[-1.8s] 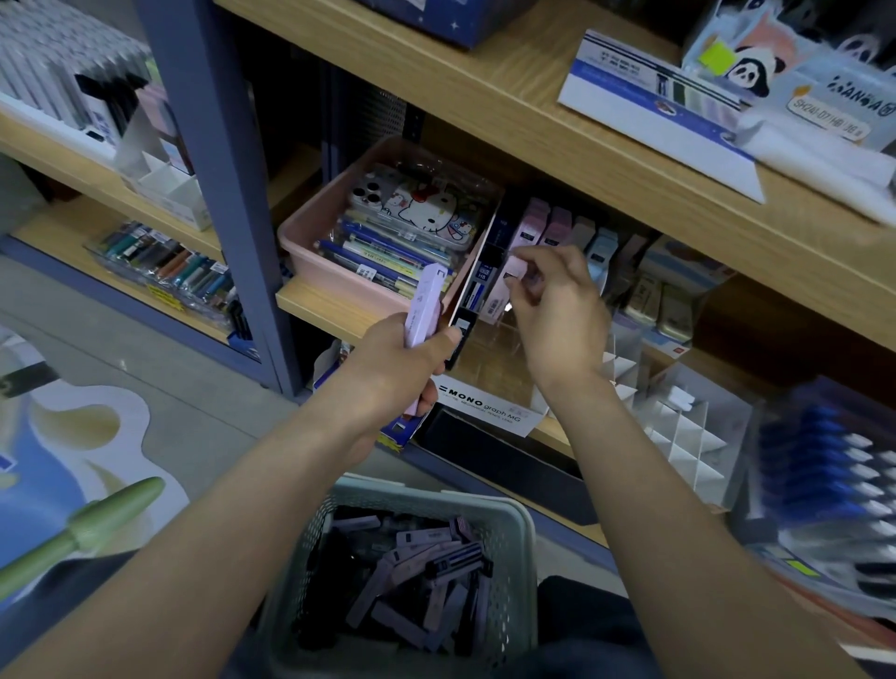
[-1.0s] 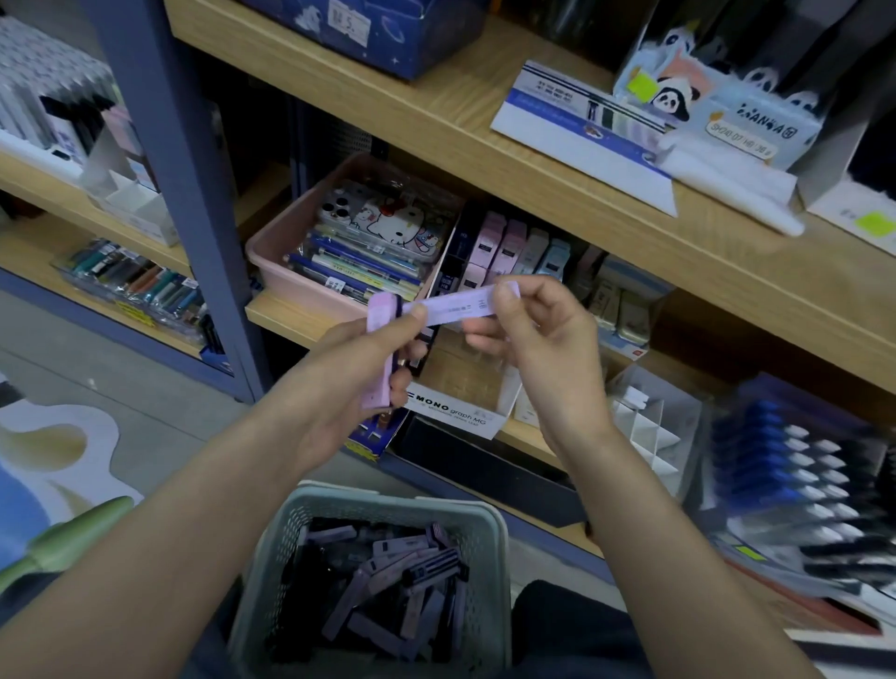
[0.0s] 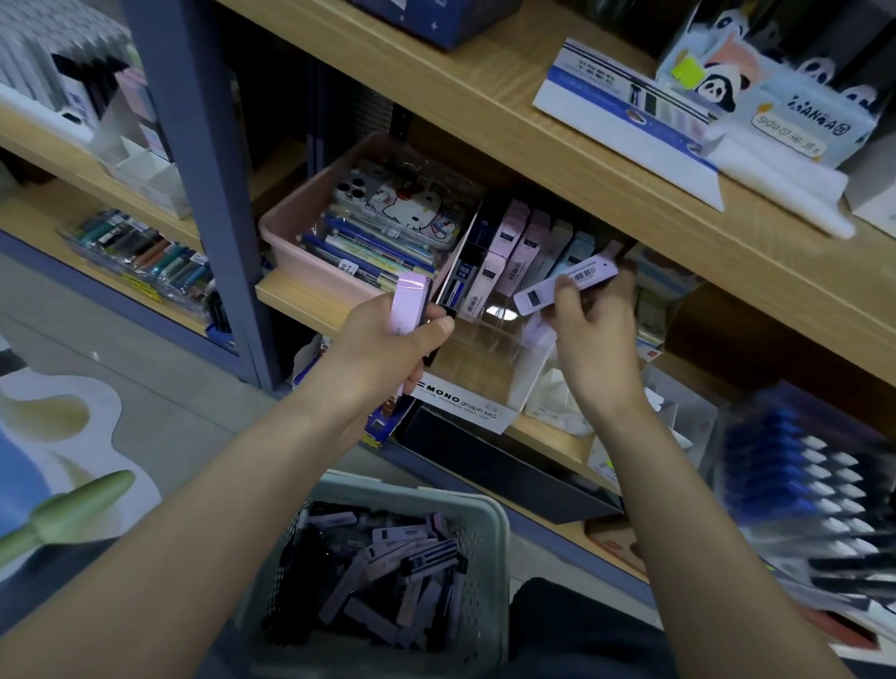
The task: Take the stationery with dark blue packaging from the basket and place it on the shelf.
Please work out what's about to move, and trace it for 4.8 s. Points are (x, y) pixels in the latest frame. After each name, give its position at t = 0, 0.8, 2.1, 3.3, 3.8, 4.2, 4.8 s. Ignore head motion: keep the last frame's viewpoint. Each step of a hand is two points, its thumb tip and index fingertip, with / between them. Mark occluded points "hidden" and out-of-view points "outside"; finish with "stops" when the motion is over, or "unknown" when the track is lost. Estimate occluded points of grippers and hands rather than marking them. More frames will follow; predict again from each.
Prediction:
lavender pencil lead case: (566, 284) (550, 256) (531, 257) (512, 279) stops
pink-purple pencil lead case: (409, 305) (419, 302) (470, 285) (476, 329) (547, 290) (545, 319) (548, 307)
dark blue pencil lead case: hidden hidden hidden hidden (443, 304) (444, 307) (462, 364)
left hand: (446, 311)/(446, 314) (444, 313)/(445, 311) (473, 302)/(475, 300) (495, 330)/(511, 331) (437, 314)/(455, 293) (433, 311)/(440, 290) (473, 363)/(470, 365)
right hand: (564, 272)/(573, 272) (552, 255)/(564, 262) (542, 235)/(565, 223) (457, 325)/(465, 321) (561, 283)/(573, 270) (558, 306)/(555, 292) (477, 348)/(462, 342)

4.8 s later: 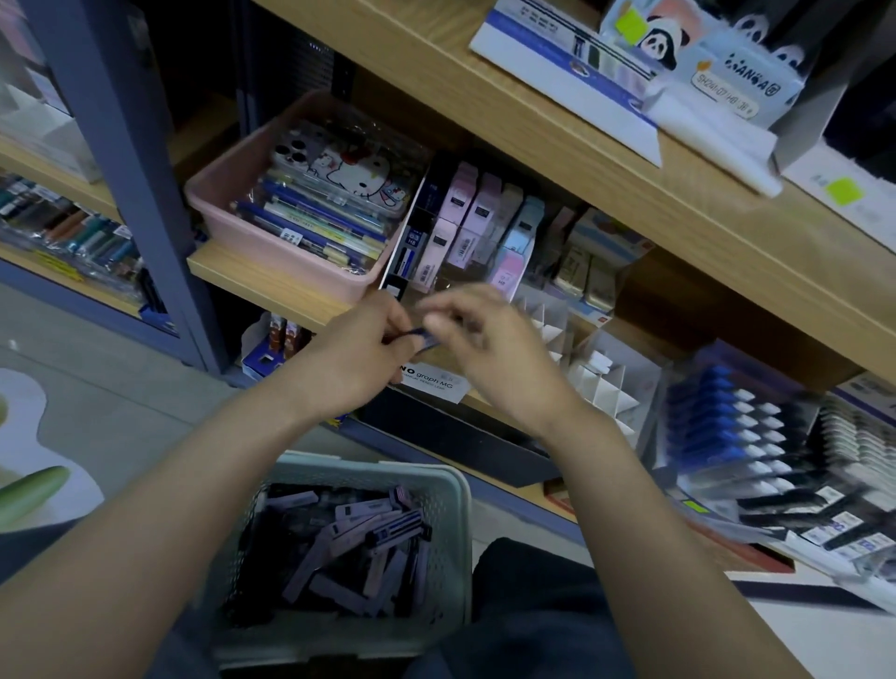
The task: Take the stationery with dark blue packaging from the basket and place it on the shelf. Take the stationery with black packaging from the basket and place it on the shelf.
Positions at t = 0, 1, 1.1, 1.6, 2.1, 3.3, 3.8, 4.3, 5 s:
dark blue pencil lead case: (417, 336) (467, 325) (461, 309) (411, 319) stops
lavender pencil lead case: hidden hidden hidden hidden hidden hidden (295, 543) (288, 578) (242, 539)
left hand: (424, 332)/(420, 334) (424, 296)/(433, 269) (409, 306)/(427, 272) (370, 315)/(400, 268) (371, 312)/(408, 265) (322, 562)/(324, 551) (303, 550)/(301, 552) (310, 554)/(319, 552) (288, 531)/(295, 515)
right hand: (427, 316)/(412, 311) (486, 310)/(484, 285) (481, 299)/(481, 276) (414, 304)/(413, 282) (421, 304)/(422, 280) (389, 539)/(375, 506) (394, 551)/(380, 513) (351, 530)/(352, 521) (315, 517)/(307, 494)

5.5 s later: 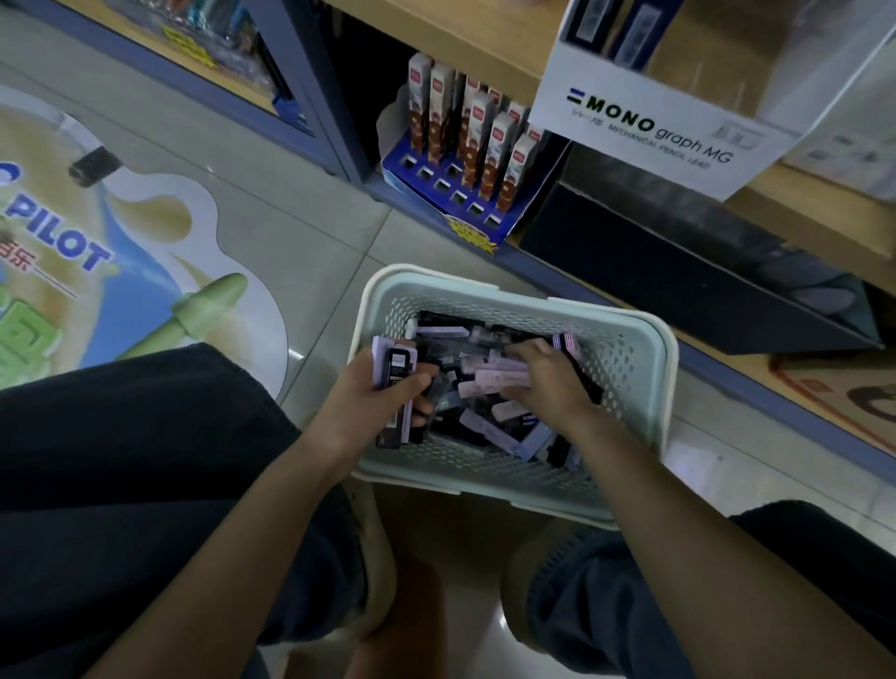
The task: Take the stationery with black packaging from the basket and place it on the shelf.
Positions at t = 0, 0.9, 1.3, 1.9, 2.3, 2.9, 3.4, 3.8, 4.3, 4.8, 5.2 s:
pale pink pencil lead case: (504, 379) (498, 332) (519, 379) (610, 232) outside outside outside outside outside outside outside
pink-purple pencil lead case: hidden (461, 346) hidden hidden hidden hidden hidden hidden outside outside outside
lavender pencil lead case: (379, 364) (382, 407) (409, 374) hidden hidden hidden hidden hidden hidden hidden hidden
black pencil lead case: (396, 395) (403, 397) (474, 421) (479, 210) outside outside outside outside outside outside outside
left hand: (423, 372)/(427, 361) (438, 356)/(443, 327) (506, 344)/(530, 353) (673, 57)/(602, 54) unknown
right hand: (503, 387)/(507, 343) (474, 351)/(485, 362) (502, 418)/(519, 391) unknown

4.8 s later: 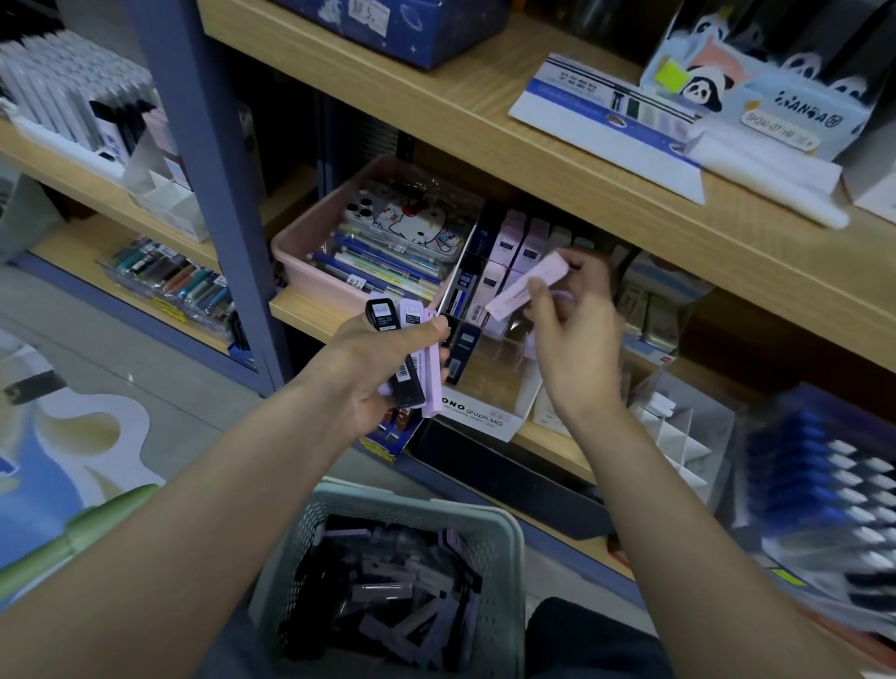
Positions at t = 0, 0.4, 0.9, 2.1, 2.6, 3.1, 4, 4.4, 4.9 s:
pale pink pencil lead case: (528, 286) (486, 298) (479, 281) (486, 291) stops
pink-purple pencil lead case: (433, 367) (424, 365) (423, 356) (559, 327) (546, 333) (556, 312) stops
lavender pencil lead case: (414, 339) (405, 338) (395, 304) (412, 340) (433, 353) (440, 350) (527, 303) (508, 313) (503, 302)
lavender pencil lead case: hidden hidden hidden (385, 290) (408, 295) (406, 295) (398, 297) stops
black pencil lead case: (396, 354) (389, 351) (385, 338) (387, 351) (408, 356) (414, 356) (397, 359) stops
left hand: (449, 322)/(443, 324) (439, 319)/(437, 321) (431, 300)/(437, 305) (434, 315)/(435, 316) (455, 313)/(461, 318) (457, 307)/(465, 313) (444, 322)/(442, 324) stops
right hand: (535, 277)/(547, 255) (489, 286)/(489, 268) (474, 271)/(459, 293) (576, 312)/(562, 301) (555, 316)/(555, 296) (440, 357)/(450, 334) (537, 293)/(532, 282) (535, 307)/(519, 279) (512, 282)/(516, 259)

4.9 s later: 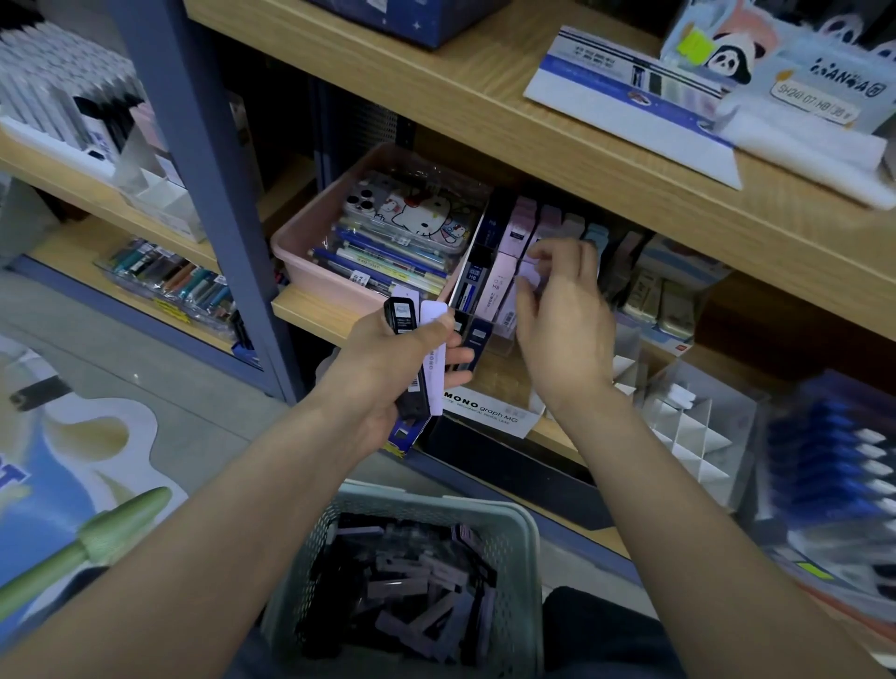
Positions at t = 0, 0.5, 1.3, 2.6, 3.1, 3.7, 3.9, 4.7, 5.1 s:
lavender pencil lead case: (434, 357) (456, 380) (519, 308) (528, 279) (528, 279) hidden hidden hidden hidden
lavender pencil lead case: (405, 294) (443, 320) (448, 330) (473, 320) (480, 352) (512, 316) (510, 311) (509, 319) (509, 319)
black pencil lead case: (407, 357) (426, 364) (429, 344) (395, 306) (436, 319) (423, 299) (443, 304) (563, 344) (537, 339)
left hand: (455, 314)/(457, 318) (491, 341)/(506, 344) (464, 346)/(459, 367) (436, 299)/(443, 312) (483, 331)/(484, 325) (436, 292)/(439, 296) (449, 300)/(455, 311) (499, 358)/(518, 313) (483, 354)/(499, 304)
right hand: (524, 275)/(527, 251) (468, 321)/(461, 341) (531, 289)/(527, 280) (498, 313)/(493, 309) (466, 352)/(472, 328) (530, 288)/(522, 273) (530, 296)/(522, 276) (575, 335)/(583, 322) (555, 324)/(553, 306)

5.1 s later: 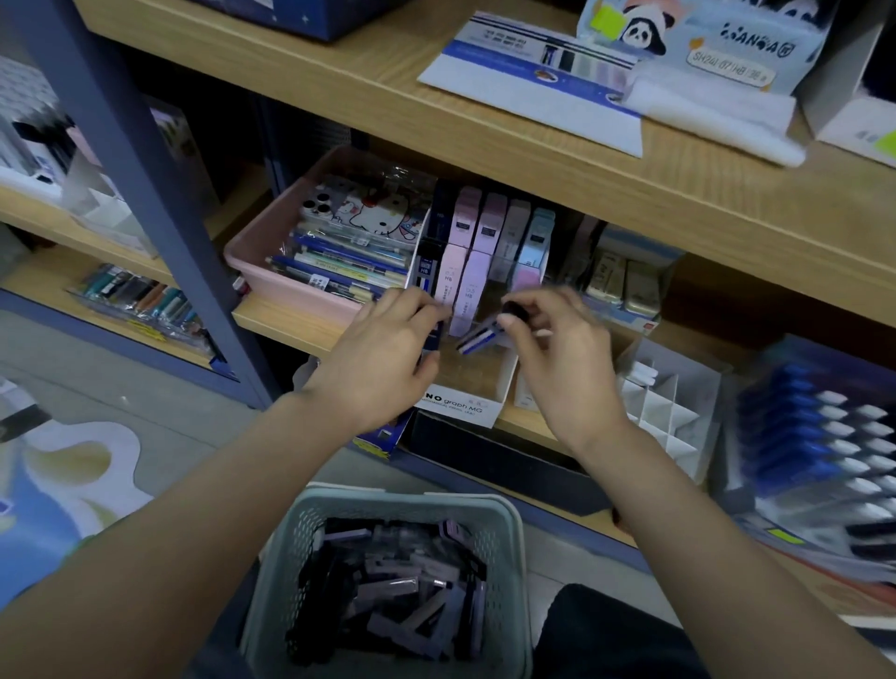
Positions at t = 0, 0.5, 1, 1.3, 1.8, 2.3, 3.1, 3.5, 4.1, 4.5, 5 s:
black pencil lead case: (491, 328) (439, 282) (429, 273) (422, 286) (422, 286) (422, 286) (422, 286) (422, 286) hidden hidden hidden
dark blue pencil lead case: hidden hidden hidden hidden hidden (348, 593) (356, 607) (292, 600) (276, 574) (229, 560) (225, 562)
pale pink pencil lead case: hidden hidden hidden hidden hidden hidden (352, 564) (316, 613) (299, 587) (252, 571) (246, 574)
pale pink pencil lead case: hidden hidden hidden (366, 603) (385, 586) (387, 590) (365, 576) (359, 584) (313, 574) (271, 554) (265, 555)
left hand: (438, 346)/(453, 296) (418, 360)/(442, 297) (408, 367)/(439, 306) (370, 445)/(396, 410) (359, 582)/(346, 553) (372, 606)/(332, 584) (339, 557)/(355, 555) (331, 585)/(334, 573) (325, 572)/(327, 551) (281, 553)/(277, 540) (275, 559)/(276, 551)
right hand: (505, 310)/(503, 293) (442, 269)/(453, 248) (434, 254)/(428, 232) (432, 390)/(421, 375) (399, 594)/(395, 554) (396, 597)/(394, 569) (360, 580)/(368, 563) (359, 574)/(356, 582) (319, 544)/(319, 541) (337, 590)/(351, 556) (358, 571)/(358, 559)

